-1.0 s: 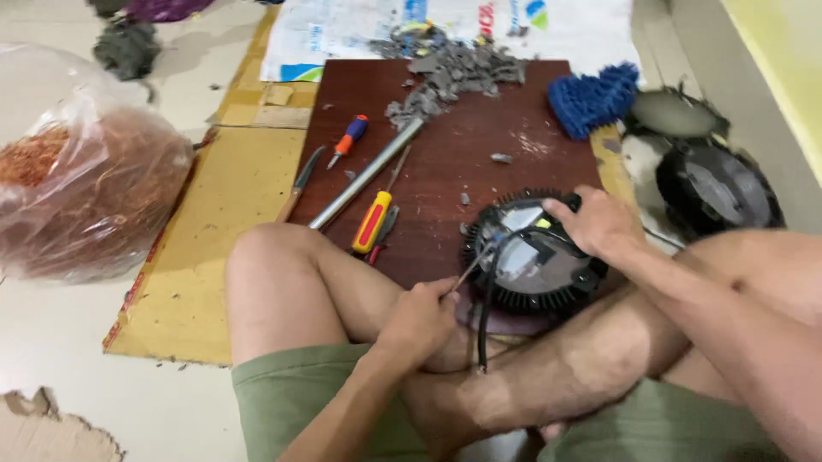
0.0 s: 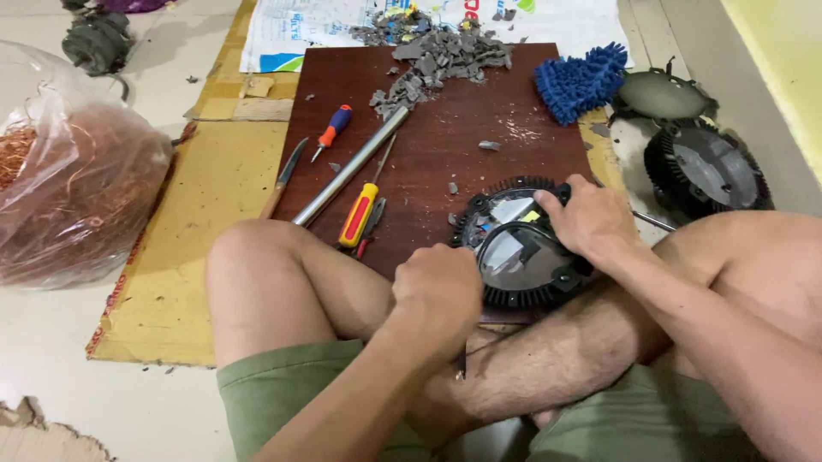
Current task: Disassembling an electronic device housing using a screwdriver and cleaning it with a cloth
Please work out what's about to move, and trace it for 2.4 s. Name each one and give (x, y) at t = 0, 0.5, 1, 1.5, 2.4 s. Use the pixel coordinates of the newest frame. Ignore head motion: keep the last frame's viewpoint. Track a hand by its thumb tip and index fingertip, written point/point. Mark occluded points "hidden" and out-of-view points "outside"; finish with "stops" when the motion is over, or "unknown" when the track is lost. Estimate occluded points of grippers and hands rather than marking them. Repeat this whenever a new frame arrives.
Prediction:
round black finned housing: (524, 244) (521, 252) (524, 244) (539, 233) (547, 240)
long thin metal screwdriver: hidden hidden (468, 268) (459, 263) (462, 250)
short black power cable: (480, 263) (480, 263) (480, 263) (535, 295) (677, 229)
left hand: (460, 272)/(453, 277) (443, 268)/(432, 268) (462, 294)/(465, 277) (447, 300)/(454, 287) (448, 282)/(454, 266)
right hand: (540, 194)/(566, 188) (529, 195)/(556, 187) (545, 187)/(576, 191) (482, 252)/(517, 254) (594, 206)/(625, 226)

